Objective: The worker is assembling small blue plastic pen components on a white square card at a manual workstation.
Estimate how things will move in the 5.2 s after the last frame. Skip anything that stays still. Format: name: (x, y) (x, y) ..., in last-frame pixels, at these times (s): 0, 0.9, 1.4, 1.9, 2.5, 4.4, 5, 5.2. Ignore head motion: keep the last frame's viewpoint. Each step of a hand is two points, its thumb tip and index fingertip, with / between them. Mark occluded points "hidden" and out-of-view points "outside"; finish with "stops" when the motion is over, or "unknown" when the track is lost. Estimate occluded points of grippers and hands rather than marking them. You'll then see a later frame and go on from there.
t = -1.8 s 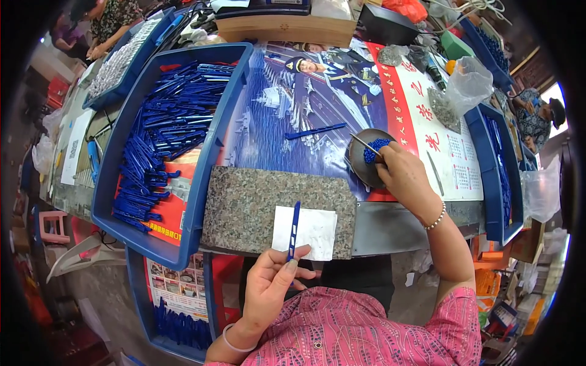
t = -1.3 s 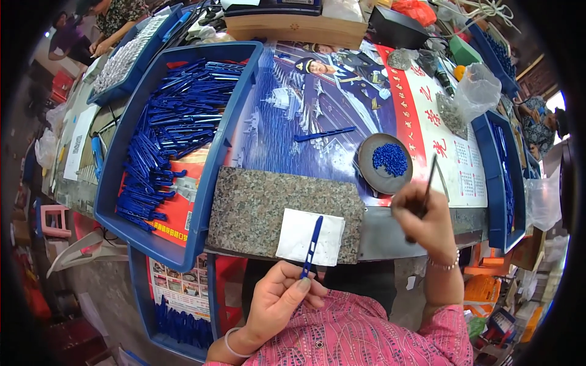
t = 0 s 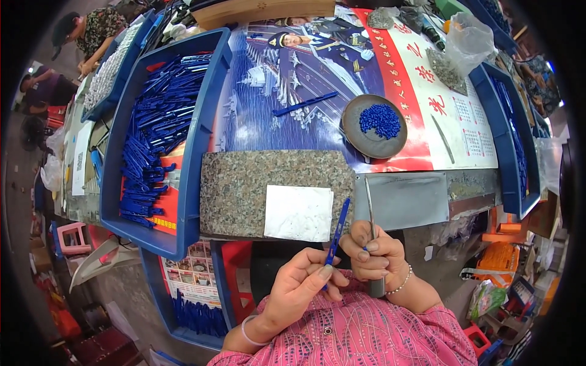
blue plastic pen part: (336, 241) (334, 238) (337, 229) (340, 231) (349, 238) (366, 261) (374, 261) (345, 283)
thin metal hand tool: (372, 224) (371, 225) (385, 237) (364, 260) (355, 269) (393, 239) (381, 262) (371, 331)
tiny blue plastic insert: (364, 248) (358, 252) (345, 251) hidden hidden hidden hidden hidden
left hand: (324, 267)/(334, 260) (324, 270)/(333, 257) (328, 266)/(334, 252) (328, 269)/(331, 248) (331, 272)/(331, 252) (348, 288)/(355, 276) (332, 273)/(342, 266) (319, 266)/(343, 262)
right hand: (372, 245)/(367, 243) (364, 250)/(355, 236) (350, 254)/(353, 239) (340, 263)/(341, 251) (341, 268)/(346, 264) (364, 262)/(364, 255) (355, 271)/(359, 260) (346, 287)/(339, 282)

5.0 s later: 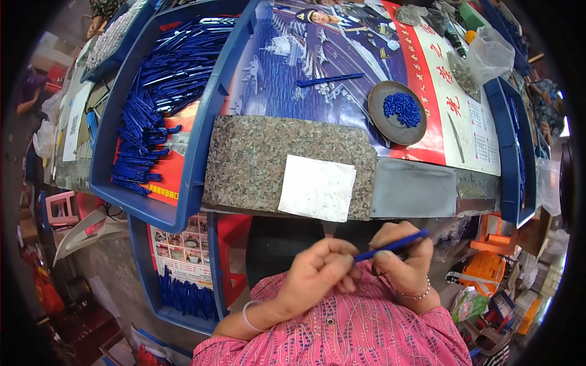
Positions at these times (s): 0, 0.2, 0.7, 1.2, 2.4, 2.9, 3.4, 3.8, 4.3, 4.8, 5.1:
blue plastic pen part: (389, 247) (360, 268) (324, 232) (324, 227) (324, 221) (324, 262) (334, 272) (332, 262) (326, 252) (323, 216) (328, 212)
thin metal hand tool: (399, 247) (387, 319) (391, 251) (366, 224) (385, 218) (368, 231) (375, 238) (369, 236) (385, 233) (343, 243) (321, 261)
left hand: (344, 257)/(353, 251) (334, 248)/(356, 246) (323, 234)/(340, 234) (326, 230)/(340, 227) (321, 225)/(339, 237) (318, 251)/(334, 267) (330, 261)/(344, 276) (327, 256)/(340, 272) (319, 241)/(337, 258) (319, 227)/(333, 234) (325, 230)/(334, 240)
right hand: (372, 256)/(376, 244) (360, 272)/(358, 266) (368, 244)/(359, 234) (355, 217)/(344, 203) (359, 220)/(345, 207) (338, 252)/(329, 242) (344, 261)/(338, 256) (344, 253)/(334, 252) (358, 242)/(347, 229) (348, 232)/(333, 209) (343, 241)/(329, 211)

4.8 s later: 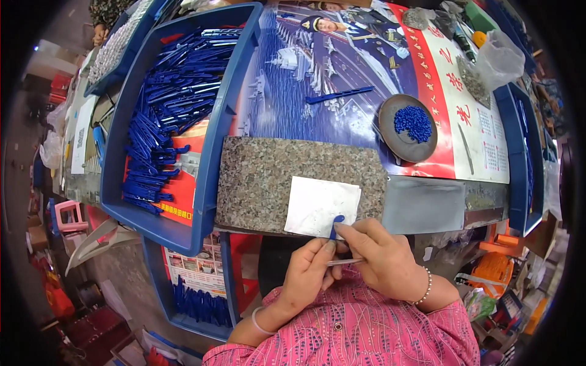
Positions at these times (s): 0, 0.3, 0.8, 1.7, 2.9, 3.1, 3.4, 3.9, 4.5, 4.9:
blue plastic pen part: (333, 234) (338, 229) (335, 236) (356, 265) hidden hidden hidden hidden hidden hidden
blue plastic pen part: (339, 94) (339, 94) (339, 94) (339, 94) (339, 94) (339, 94) (339, 94) (346, 92) (386, 271) (360, 262)
thin metal hand tool: (353, 261) (332, 278) (394, 234) (392, 249) (278, 290) (281, 300) (282, 300) (346, 281) (429, 245) (444, 225)
left hand: (330, 244)/(343, 250) (335, 246)/(344, 256) (330, 244)/(347, 249) (347, 274)/(348, 269) (178, 296)/(177, 296) (184, 296)/(182, 296) (177, 293)/(174, 288) (323, 106)/(325, 99) (363, 286)/(371, 268) (348, 284)/(358, 264)
right hand: (358, 250)/(344, 229) (353, 258)/(339, 230) (369, 239)/(360, 223) (362, 260)/(355, 252) (285, 307)/(283, 299) (287, 309)/(284, 300) (294, 307)/(287, 299) (343, 295)/(337, 282) (393, 266)/(388, 250) (415, 229)/(410, 222)

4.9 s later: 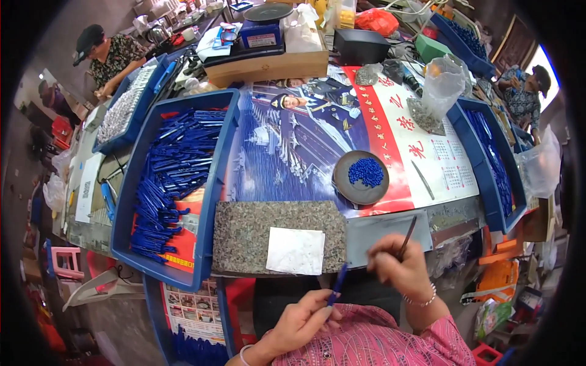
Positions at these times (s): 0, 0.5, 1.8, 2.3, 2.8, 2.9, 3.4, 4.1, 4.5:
blue plastic pen part: (335, 291) (316, 292) (316, 286) (320, 284) (331, 291) (332, 291) (333, 286) (331, 283) (331, 279)
thin metal hand tool: (404, 247) (363, 175) (341, 173) (387, 223) (376, 262) (379, 262) (377, 264) (365, 265) (364, 264)
left hand: (328, 311)/(335, 294) (316, 316)/(321, 299) (316, 310)/(320, 297) (319, 309)/(322, 297) (327, 313)/(330, 299) (327, 313)/(330, 299) (328, 312)/(332, 297) (327, 307)/(334, 298) (326, 304)/(333, 295)
right hand: (378, 256)/(372, 251) (369, 186)/(367, 181) (360, 184)/(361, 179) (370, 247)/(372, 241) (359, 293)/(355, 289) (360, 293)/(354, 290) (364, 295)/(356, 294) (362, 284)/(356, 281) (358, 283)/(353, 277)

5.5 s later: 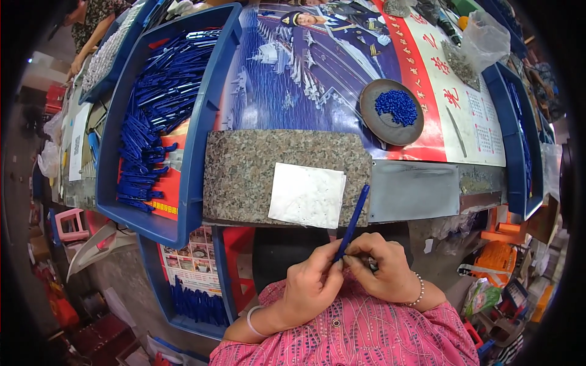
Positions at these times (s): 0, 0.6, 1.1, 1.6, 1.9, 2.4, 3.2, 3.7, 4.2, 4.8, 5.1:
blue plastic pen part: (353, 224) (359, 228) (367, 231) (358, 236) (364, 243) (363, 246) (326, 255) (318, 227) (324, 228) (330, 255) (322, 271)
thin metal hand tool: (370, 263) (377, 254) (369, 260) (372, 256) (389, 232) (383, 243) (368, 320) (346, 251) (324, 270) (380, 218) (370, 237)
left hand: (339, 263)/(339, 241) (341, 266)/(342, 241) (342, 269)/(344, 244) (342, 274)/(343, 251) (346, 280)/(352, 259) (352, 275)/(348, 272) (324, 243)/(343, 247) (319, 235)/(332, 240) (323, 238)/(329, 249) (325, 268)/(322, 248) (313, 279)/(309, 264)
right hand: (350, 263)/(352, 248) (353, 262)/(359, 245) (354, 264)/(360, 260) (351, 270)/(356, 251) (361, 249)/(357, 239) (355, 256)/(354, 246) (359, 286)/(345, 281) (350, 238)/(334, 215) (350, 246)/(329, 217) (347, 248)/(338, 233) (337, 264)/(334, 254)

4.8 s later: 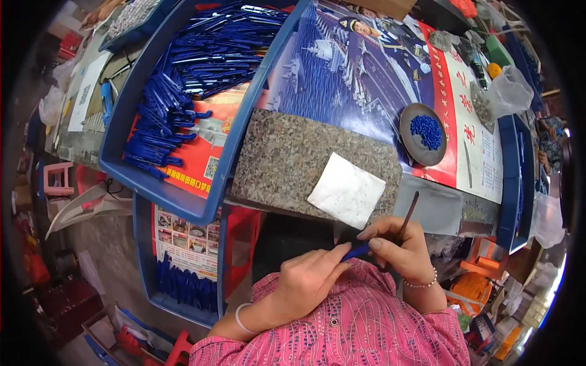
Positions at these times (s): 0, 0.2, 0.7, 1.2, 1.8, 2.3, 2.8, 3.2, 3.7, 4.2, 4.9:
blue plastic pen part: (353, 253) (344, 267) (274, 271) hidden hidden hidden hidden hidden hidden hidden hidden
thin metal hand tool: (404, 225) (394, 241) (348, 262) (303, 269) (321, 270) (328, 263) (302, 267) (302, 267) (291, 270) stops
left hand: (343, 264)/(347, 245) (331, 275)/(334, 258) (284, 277)/(291, 262) (187, 291)/(183, 289) (261, 315)/(269, 323) (250, 280)/(250, 287) (195, 275)/(195, 273) (146, 163)/(152, 136) (149, 165)/(159, 140) (153, 166)/(161, 137) (94, 141)/(99, 146)
right hand: (371, 248)/(363, 233) (360, 262)/(358, 252) (317, 275)/(319, 270) (301, 282)/(300, 278) (320, 280)/(315, 272) (325, 279)/(320, 271) (303, 283)/(299, 274) (300, 281)/(299, 272) (292, 285)/(292, 275) (296, 284)/(294, 273) (302, 279)/(296, 267)

